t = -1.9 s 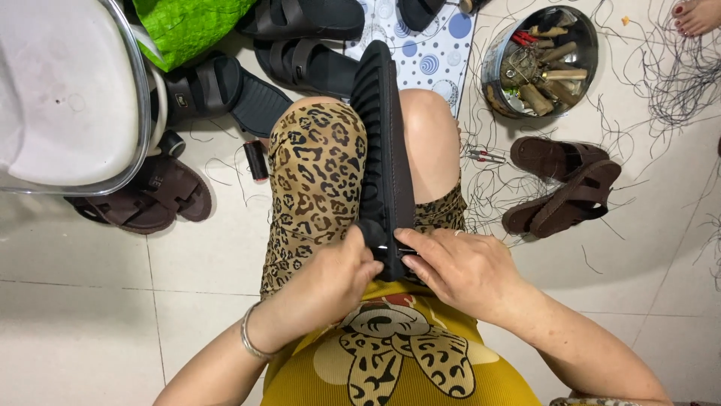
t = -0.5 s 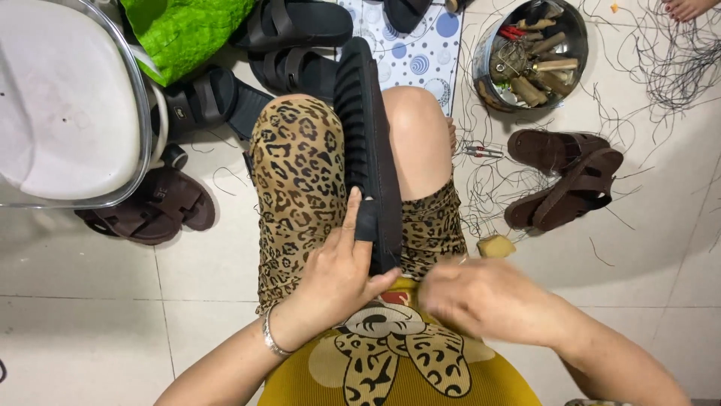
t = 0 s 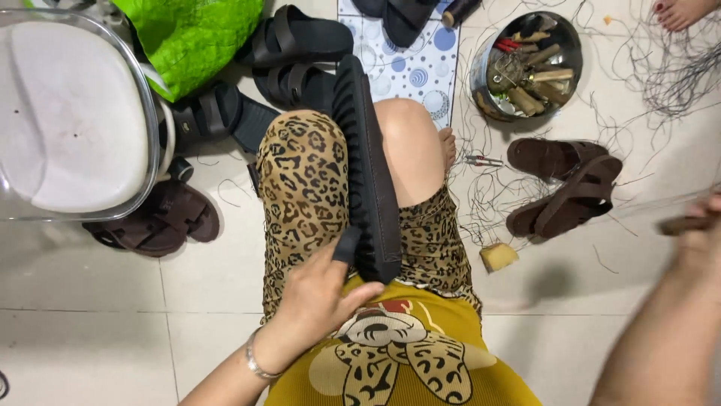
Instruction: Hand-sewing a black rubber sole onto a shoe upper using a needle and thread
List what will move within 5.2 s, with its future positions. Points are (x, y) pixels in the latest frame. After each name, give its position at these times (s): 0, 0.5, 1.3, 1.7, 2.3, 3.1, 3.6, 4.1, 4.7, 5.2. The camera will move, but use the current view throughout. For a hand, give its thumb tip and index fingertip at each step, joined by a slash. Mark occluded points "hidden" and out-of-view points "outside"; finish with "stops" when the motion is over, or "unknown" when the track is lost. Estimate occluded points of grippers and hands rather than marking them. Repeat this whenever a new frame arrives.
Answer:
wooden-handled sewing awl: (683, 224) (427, 296) (481, 234) (508, 201) (412, 249) (400, 242) (415, 254) (509, 248) (471, 222) (458, 230)
thin dark sewing thread: (608, 210) (404, 284) (293, 201) (500, 186) hidden hidden hidden (425, 244) (424, 240) (366, 219)
left hand: (378, 281)/(349, 229) (335, 251)/(358, 249) (167, 154)/(193, 154) (196, 172)/(178, 165) (379, 272)/(359, 228) (378, 264)/(355, 237) (375, 271)/(365, 270) (342, 247)/(331, 208) (358, 257)/(342, 256) (340, 228)/(355, 246)
right hand: (678, 166)/(675, 167) (431, 307)/(423, 298) (424, 229)/(409, 263) (486, 204)/(480, 165) (434, 259)/(404, 241) (404, 249)/(402, 227) (421, 249)/(413, 231) (492, 271)/(468, 241) (462, 206)/(462, 205) (492, 223)/(488, 199)

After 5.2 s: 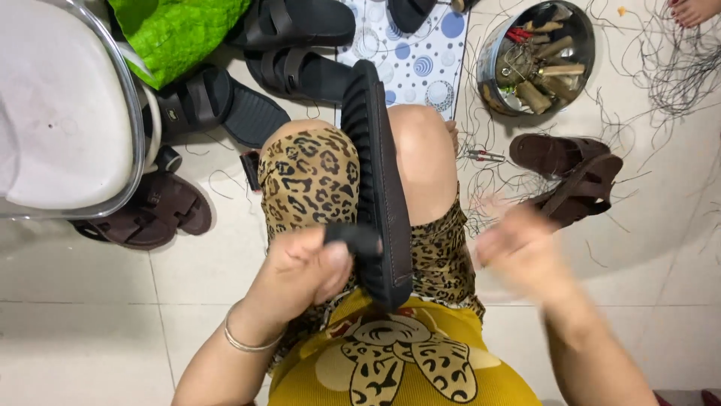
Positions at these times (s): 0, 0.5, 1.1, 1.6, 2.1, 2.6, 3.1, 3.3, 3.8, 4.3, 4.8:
wooden-handled sewing awl: (462, 247) (448, 262) (421, 264) (404, 259) (419, 261) (481, 266) (436, 290) (441, 288) (452, 283) (462, 278) (467, 248)
thin dark sewing thread: (371, 234) (298, 209) hidden hidden (365, 258) (429, 273) (415, 291) (425, 264) (447, 207) (444, 211) (419, 237)
left hand: (346, 248)/(360, 268) (191, 142)/(217, 152) (370, 283)/(360, 211) (377, 281)/(373, 219) (354, 280)/(361, 262) (388, 281)/(365, 293) (407, 341)/(390, 334) (334, 316)/(343, 299) (330, 274)/(341, 278) (210, 158)/(241, 144) (178, 135)/(206, 152)
right hand: (494, 240)/(491, 214) (420, 256)/(415, 274) (441, 277)/(410, 256) (416, 263)/(409, 253) (414, 266)/(411, 234) (469, 291)/(450, 254) (431, 285)/(408, 281) (417, 243)/(405, 241) (491, 231)/(489, 204) (430, 286)/(417, 236) (439, 243)/(442, 260)

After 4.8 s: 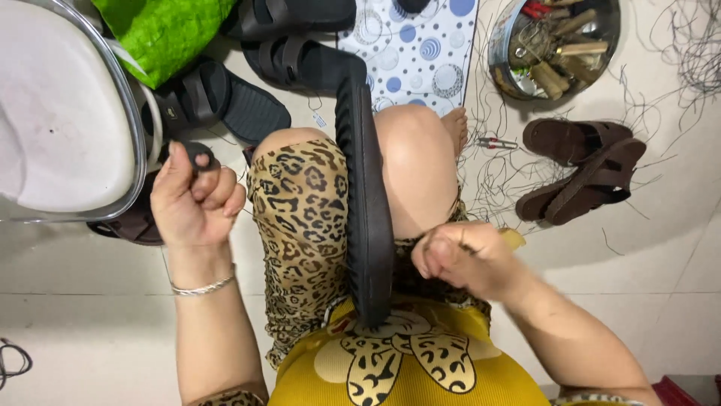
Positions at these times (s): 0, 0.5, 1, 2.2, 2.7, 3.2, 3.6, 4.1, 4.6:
black-soled sandal with brown upper: (367, 189) (373, 191) (369, 181) (371, 184) (358, 188) (368, 235) (383, 240) stops
wooden-handled sewing awl: (465, 248) (419, 265) (427, 259) (510, 311) (499, 305) (491, 301) (487, 298) (440, 350) (533, 241)
thin dark sewing thread: (415, 238) (447, 212) hidden hidden hidden hidden hidden (410, 384) hidden
left hand: (168, 144)/(196, 160) (370, 297)/(355, 218) (378, 288)/(365, 216) (394, 296)/(357, 217) (403, 277)/(333, 193) (385, 326)/(353, 256) (363, 343)/(347, 359) (270, 240)/(296, 236) (243, 235)/(223, 219)
right hand: (436, 244)/(440, 261) (440, 278)/(406, 262) (427, 273)/(404, 253) (483, 329)/(496, 335) (440, 285)/(433, 291) (674, 165)/(686, 157) (469, 299)/(459, 275) (414, 360)/(406, 359) (524, 257)/(520, 232)

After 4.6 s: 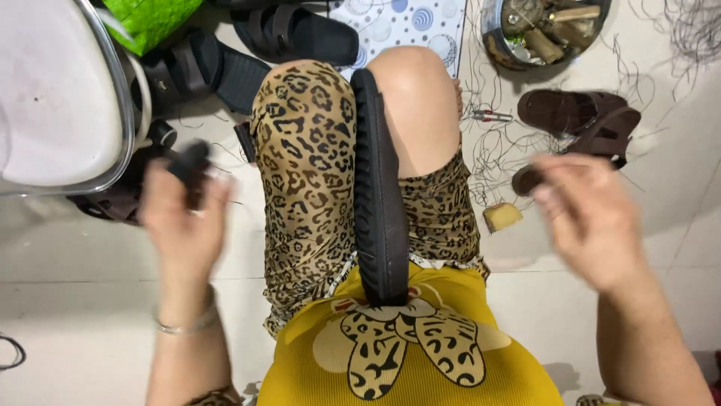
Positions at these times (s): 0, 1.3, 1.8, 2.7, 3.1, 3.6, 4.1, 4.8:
wooden-handled sewing awl: (541, 184) (413, 261) (412, 258) (416, 261) (400, 262) (409, 261) (417, 260) (410, 257)
left hand: (234, 186)/(213, 168) (346, 284)/(354, 278) (347, 286)/(344, 294) (371, 287)/(371, 267) (377, 293)/(373, 283) (363, 281)/(366, 240) (370, 286)/(365, 265) (358, 273)/(347, 228)
right hand: (531, 203)/(526, 176) (411, 264)/(404, 237) (406, 263)/(409, 241) (442, 274)/(408, 253) (419, 267)/(416, 259) (504, 246)/(489, 206) (445, 272)/(411, 254) (408, 263)/(410, 241)

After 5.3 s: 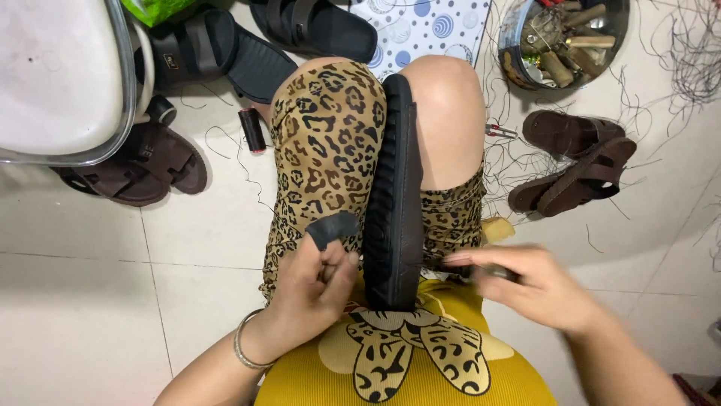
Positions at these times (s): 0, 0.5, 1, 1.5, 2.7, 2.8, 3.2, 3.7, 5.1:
wooden-handled sewing awl: (493, 272) (481, 265) (438, 238) outside (532, 198) (538, 209) (425, 251) (414, 249) (438, 264)
thin dark sewing thread: (417, 267) (419, 257) (408, 244) hidden hidden hidden hidden hidden (381, 241)
left hand: (356, 261)/(354, 236) (351, 236)/(345, 197) (355, 252)/(360, 236) (331, 263)/(314, 276) (194, 116)/(186, 120) (204, 128)/(184, 107) (386, 281)/(352, 237) (386, 282)/(384, 194) (359, 237)/(362, 218)
right hand: (477, 290)/(457, 265) (444, 287)/(443, 291) (430, 231)/(426, 226) outside (503, 201)/(510, 179) (511, 215)/(517, 172) (447, 267)/(419, 247) (428, 256)/(423, 244) (441, 250)/(440, 233)

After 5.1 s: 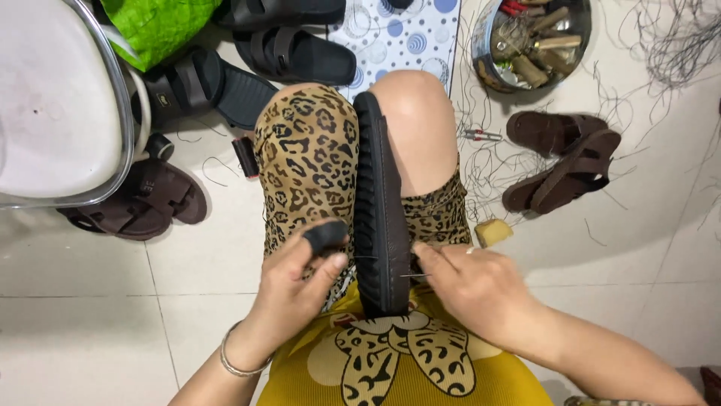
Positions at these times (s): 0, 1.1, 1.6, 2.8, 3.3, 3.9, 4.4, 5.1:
wooden-handled sewing awl: (426, 274) hidden (411, 264) (406, 261) (414, 261) (493, 260) (447, 276) (671, 148)
thin dark sewing thread: (366, 257) (309, 197) hidden hidden (366, 264) (417, 258) (424, 276) (638, 152)
left hand: (344, 255)/(346, 236) (211, 120)/(231, 146) (370, 290)/(358, 198) (381, 296)/(370, 199) (337, 281)/(343, 275) (356, 256)/(348, 254) (416, 302)/(401, 300) (328, 280)/(310, 301)
right hand: (428, 261)/(425, 244) (433, 244)/(431, 263) (443, 276)/(407, 257) (438, 275)/(408, 253) (412, 262)/(397, 233) (479, 269)/(451, 243) (428, 259)/(419, 269) (648, 151)/(656, 137)

